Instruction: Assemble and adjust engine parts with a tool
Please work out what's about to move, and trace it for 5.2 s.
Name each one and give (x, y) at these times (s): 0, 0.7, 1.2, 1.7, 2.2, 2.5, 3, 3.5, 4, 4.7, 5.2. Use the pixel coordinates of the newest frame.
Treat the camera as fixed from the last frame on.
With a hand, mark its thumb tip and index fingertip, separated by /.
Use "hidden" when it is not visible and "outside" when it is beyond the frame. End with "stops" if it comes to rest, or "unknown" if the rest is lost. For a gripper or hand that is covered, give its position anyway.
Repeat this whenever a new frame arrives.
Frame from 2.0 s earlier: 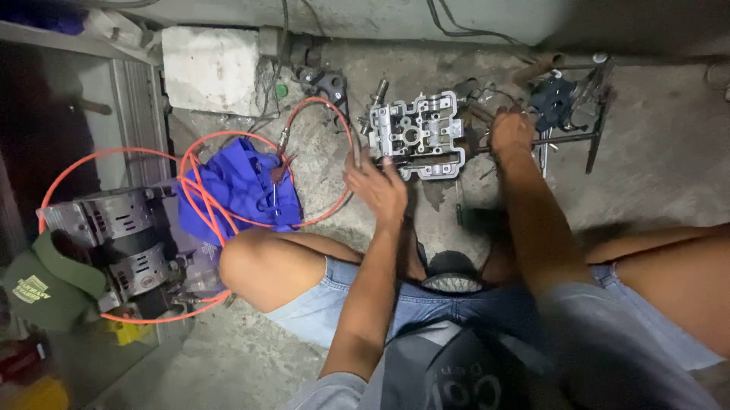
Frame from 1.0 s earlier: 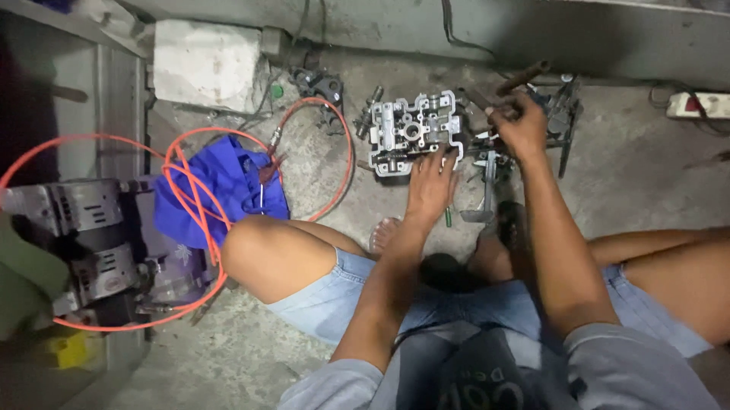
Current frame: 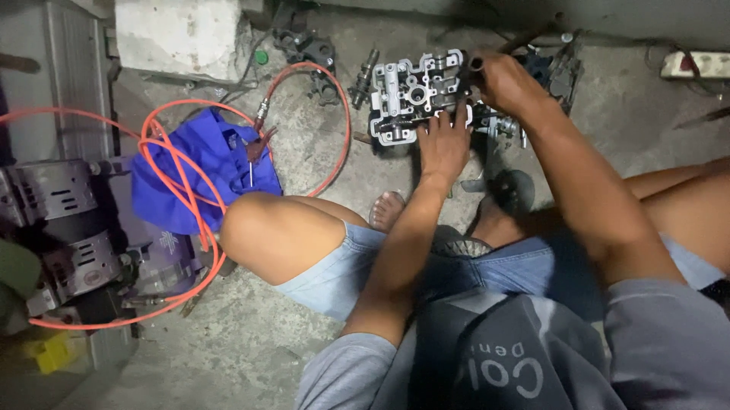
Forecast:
dark metal pipe: (471, 75) (467, 84) (471, 89) (469, 85) (470, 98) (561, 72) (524, 78) (471, 94) (456, 101) stops
left hand: (470, 129)/(462, 100) (467, 132)/(462, 104) (465, 132)/(462, 111) (467, 131)/(458, 114) (451, 136)/(461, 133) (476, 131)/(453, 80) (454, 137)/(471, 102) (455, 123)/(447, 92) (447, 141)/(448, 110) (456, 130)/(445, 94) (455, 139)/(448, 105)
right hand: (486, 84)/(474, 71) (489, 87)/(470, 76) (474, 90)/(470, 87) (493, 91)/(462, 73) (466, 89)/(472, 104) (530, 76)/(538, 66) (508, 77)/(502, 62) (468, 106)/(470, 92) (460, 122)/(450, 91) (454, 119)/(456, 99) (460, 93)/(467, 105)

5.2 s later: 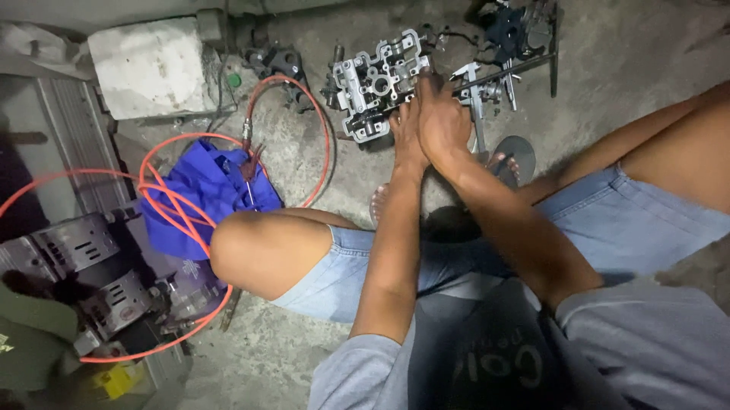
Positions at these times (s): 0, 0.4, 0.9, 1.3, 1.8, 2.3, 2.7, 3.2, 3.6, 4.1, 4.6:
dark metal pipe: (431, 82) (428, 74) (441, 72) (470, 83) (475, 92) (481, 81) (520, 21) (462, 27) (461, 20) (452, 38) (453, 45)
left hand: (443, 121)/(428, 87) (438, 124)/(426, 91) (440, 122)/(424, 86) (435, 128)/(418, 93) (427, 142)/(414, 106) (419, 136)/(407, 87) (445, 122)/(441, 86) (428, 128)/(431, 104) (423, 126)/(426, 102) (429, 133)/(429, 113) (428, 135)/(413, 126)
right hand: (429, 78)/(444, 86) (428, 65)/(417, 101) (433, 101)/(435, 70) (474, 88)/(480, 81) (474, 105)/(478, 95) (480, 73)/(489, 72) (505, 17)/(515, 14) (437, 62)/(454, 33) (434, 61)/(447, 33) (429, 66)/(445, 42) (431, 69)/(448, 45)

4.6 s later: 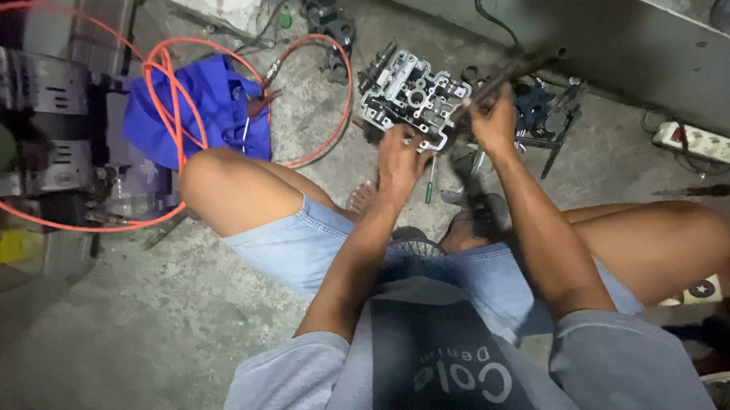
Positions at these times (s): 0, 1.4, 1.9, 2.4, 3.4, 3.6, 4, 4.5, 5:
silver engine cylinder head: (415, 99) (415, 99) (413, 98) (415, 99) (414, 100) (413, 97) (413, 89) (414, 84) (416, 91)
dark metal pipe: (490, 90) (478, 95) (492, 84) (476, 91) (524, 80) (524, 80) (522, 79) (489, 77) (480, 91)
left hand: (432, 156)/(423, 142) (425, 146)/(395, 134) (423, 146)/(396, 134) (421, 146)/(395, 133) (424, 146)/(388, 139) (449, 150)/(433, 109) (406, 140)/(463, 106) (418, 140)/(405, 152) (418, 132)/(409, 129)
right hand: (463, 100)/(486, 88) (458, 103)/(480, 96) (459, 97)/(485, 87) (452, 107)/(473, 96) (509, 78)/(537, 74) (508, 77)/(533, 74) (508, 73)/(528, 72) (465, 92)/(487, 77) (464, 94)/(489, 84)

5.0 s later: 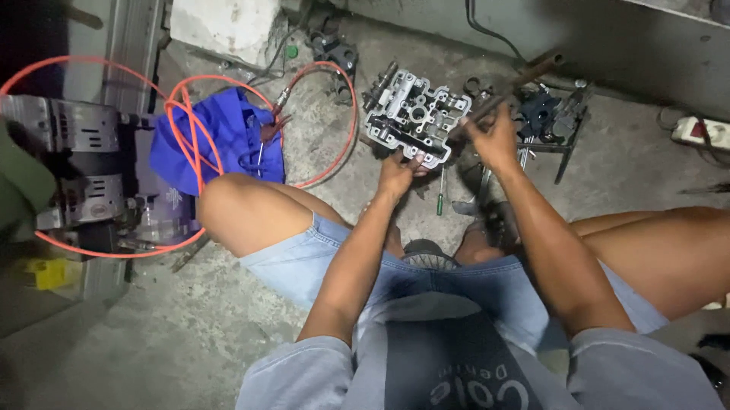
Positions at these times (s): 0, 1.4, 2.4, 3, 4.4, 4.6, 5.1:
dark metal pipe: (479, 114) (459, 116) (543, 97) (596, 95) (544, 82) (527, 84) (518, 91)
left hand: (422, 157)/(414, 153) (422, 157)/(410, 154) (449, 158)/(439, 124) (443, 153)/(429, 119) (425, 155)/(429, 179) (422, 156)/(407, 151) (425, 157)/(403, 153)
right hand: (463, 118)/(487, 106) (450, 126)/(475, 104) (491, 91)/(512, 84) (488, 99)/(509, 93) (462, 115)/(492, 90) (461, 114)/(492, 89) (459, 114)/(485, 92)

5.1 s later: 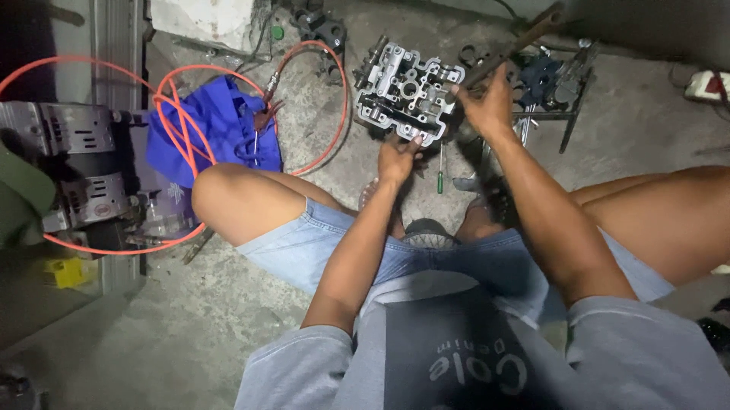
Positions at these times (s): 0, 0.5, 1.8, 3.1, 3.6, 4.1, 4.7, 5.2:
silver engine cylinder head: (409, 93) (413, 95) (423, 87) (434, 71) stops
dark metal pipe: (488, 68) (548, 74) (593, 61) stops
gray piece of sandpaper: (467, 184) (467, 184) (473, 165) (491, 79) (494, 82) (495, 90) (503, 113) (486, 95)
left hand: (420, 138)/(398, 134) (423, 141)/(406, 142) (453, 134)/(461, 95) (469, 94)/(470, 78) (478, 96)/(472, 84) (477, 100)/(476, 83) (483, 104)/(492, 105) (471, 110)/(464, 106)
right hand: (452, 89)/(480, 61) (489, 81)/(525, 68) (474, 168)/(471, 172) (494, 101)/(493, 93) (501, 97)/(506, 93) (501, 104)/(516, 74) (513, 118)/(506, 125) (483, 102)/(490, 89)

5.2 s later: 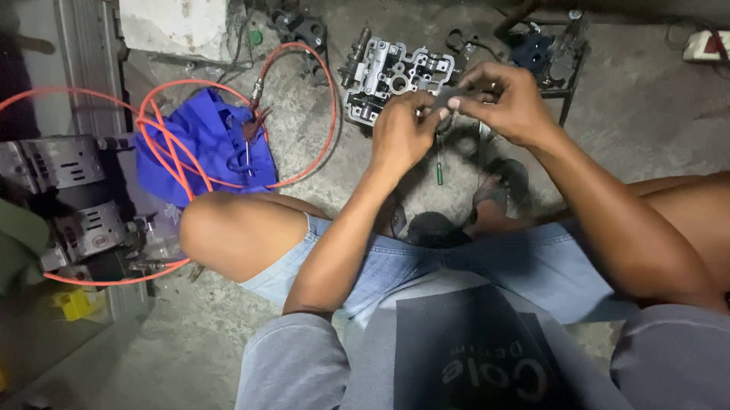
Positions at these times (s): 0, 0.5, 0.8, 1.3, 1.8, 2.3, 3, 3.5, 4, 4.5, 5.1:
silver engine cylinder head: (397, 82) (397, 82) (399, 86) (402, 93) (406, 95) (407, 91) (411, 92) (410, 94) (412, 101) (407, 112) (404, 112)
gray piece of sandpaper: (454, 99) (439, 107) (450, 113) (441, 111) (444, 119) (449, 107) (447, 110) (446, 105) (451, 117) (452, 128) (458, 109)
left hand: (443, 112)/(436, 108) (446, 114)/(444, 111) (449, 129)/(429, 138) (442, 136)/(424, 139) (446, 133)/(429, 139) (445, 131)/(427, 136) (447, 134)/(427, 137) (446, 134)/(424, 136) (447, 138)/(425, 140) (449, 148)/(427, 146) (433, 154)/(418, 141)
right hand: (453, 103)/(459, 89) (448, 113)/(445, 98) (451, 110)/(455, 104) (440, 116)/(450, 110) (454, 109)/(455, 107) (450, 105)/(458, 104) (447, 109)/(454, 110) (445, 99)/(454, 103) (446, 110)/(454, 111) (449, 114)/(456, 111) (452, 98)/(456, 95)

